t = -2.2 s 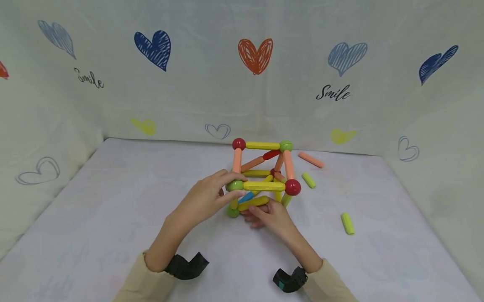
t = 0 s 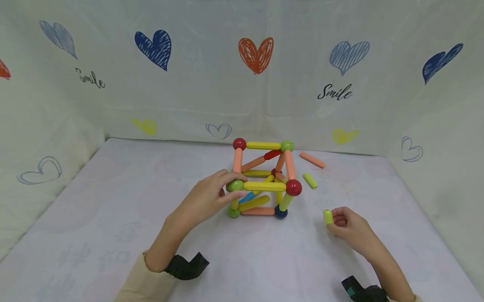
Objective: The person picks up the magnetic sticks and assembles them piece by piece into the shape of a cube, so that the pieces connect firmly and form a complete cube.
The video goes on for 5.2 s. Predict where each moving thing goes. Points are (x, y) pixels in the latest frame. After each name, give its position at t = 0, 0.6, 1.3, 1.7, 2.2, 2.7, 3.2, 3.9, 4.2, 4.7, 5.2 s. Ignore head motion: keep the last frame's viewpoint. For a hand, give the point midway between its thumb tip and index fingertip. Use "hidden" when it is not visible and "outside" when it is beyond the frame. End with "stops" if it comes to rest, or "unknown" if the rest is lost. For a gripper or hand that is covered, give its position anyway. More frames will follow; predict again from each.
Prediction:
short lime-green magnetic stick: (328, 218) (289, 209) (280, 204) (278, 204) (282, 208) (282, 206) (277, 205) (275, 196) (275, 196) (274, 202) (274, 202)
left hand: (244, 190) (243, 190) (243, 190) (244, 190) (244, 190) (244, 190) (244, 191) (245, 191) (245, 191) (243, 183) (239, 173)
right hand: (328, 223) (285, 210) (276, 204) (276, 203) (279, 205) (280, 206) (277, 205) (276, 198) (276, 198) (280, 221) (322, 188)

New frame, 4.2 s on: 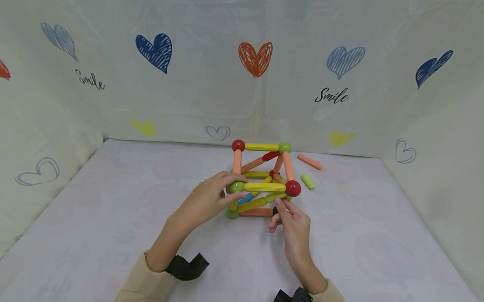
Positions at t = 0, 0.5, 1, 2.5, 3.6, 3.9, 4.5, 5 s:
long salmon-pink magnetic stick: (309, 161) (309, 161) (309, 161) (313, 164) (257, 174) stops
left hand: (244, 192) (242, 184) (238, 174) (239, 186) (239, 182) (243, 185) (246, 187) (246, 188)
right hand: (275, 199) (279, 221) (319, 189) (324, 167) (267, 165) (265, 165) (306, 160) (308, 184)

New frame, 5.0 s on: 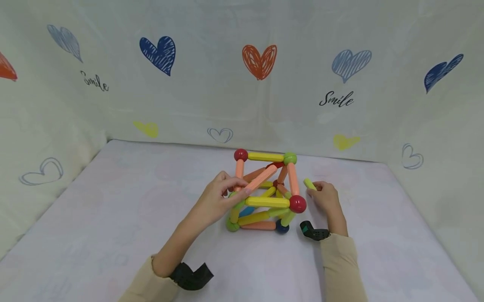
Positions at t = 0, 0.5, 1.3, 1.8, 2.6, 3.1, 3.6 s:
short lime-green magnetic stick: (311, 185) (316, 166) (286, 162) (285, 162) (280, 165) stops
right hand: (311, 189) (318, 166) (294, 157) (291, 154) (286, 160) stops

